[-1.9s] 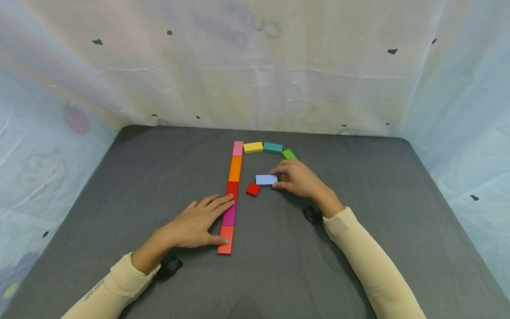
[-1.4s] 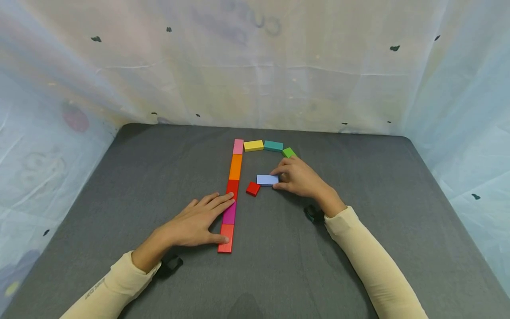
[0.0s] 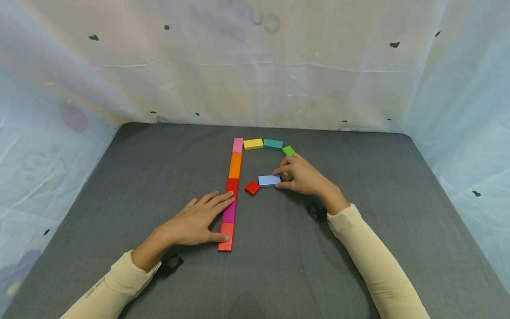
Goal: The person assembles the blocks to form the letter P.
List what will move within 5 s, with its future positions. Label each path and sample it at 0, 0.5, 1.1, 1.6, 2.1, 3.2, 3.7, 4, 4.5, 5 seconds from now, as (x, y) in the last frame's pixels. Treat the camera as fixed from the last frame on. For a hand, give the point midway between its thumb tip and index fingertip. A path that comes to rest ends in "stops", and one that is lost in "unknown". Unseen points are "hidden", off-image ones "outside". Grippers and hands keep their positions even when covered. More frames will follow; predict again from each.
right hand: (271, 182) (272, 182) (271, 182) (271, 180) (288, 164) (286, 170) (284, 177) (282, 177) stops

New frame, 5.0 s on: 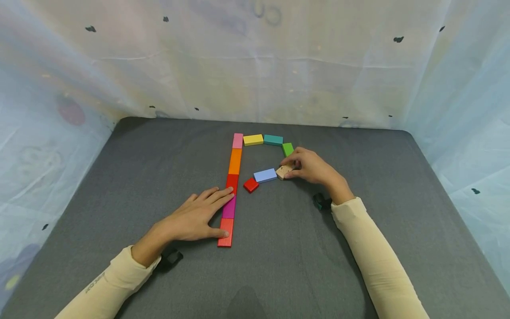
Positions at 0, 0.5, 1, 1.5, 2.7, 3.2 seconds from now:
right hand: (280, 172) (280, 172) (271, 176) (269, 179) (244, 187) (243, 181)

